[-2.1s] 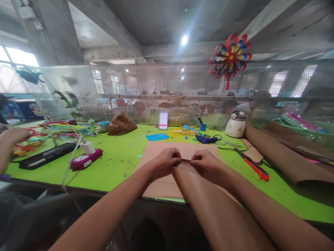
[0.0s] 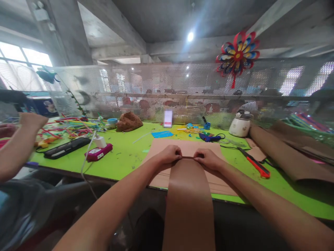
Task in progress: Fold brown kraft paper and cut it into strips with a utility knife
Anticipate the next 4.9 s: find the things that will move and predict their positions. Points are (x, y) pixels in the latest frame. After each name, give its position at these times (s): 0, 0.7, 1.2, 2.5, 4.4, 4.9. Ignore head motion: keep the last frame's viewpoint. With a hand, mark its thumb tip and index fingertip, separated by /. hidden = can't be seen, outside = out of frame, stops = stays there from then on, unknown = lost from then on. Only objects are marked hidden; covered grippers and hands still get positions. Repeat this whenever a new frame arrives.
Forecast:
long brown kraft paper strip: (189, 204) (187, 204) (188, 205) (182, 192) (190, 193) (193, 196)
left hand: (179, 158)/(181, 158) (173, 156)/(177, 157) (173, 158)/(178, 158) (187, 156)/(179, 161) (184, 154)/(180, 159) (185, 157)/(181, 161)
right hand: (195, 159)/(194, 160) (197, 160)/(198, 164) (196, 163)/(197, 166) (193, 154)/(190, 154) (191, 151)/(198, 158) (190, 155)/(197, 160)

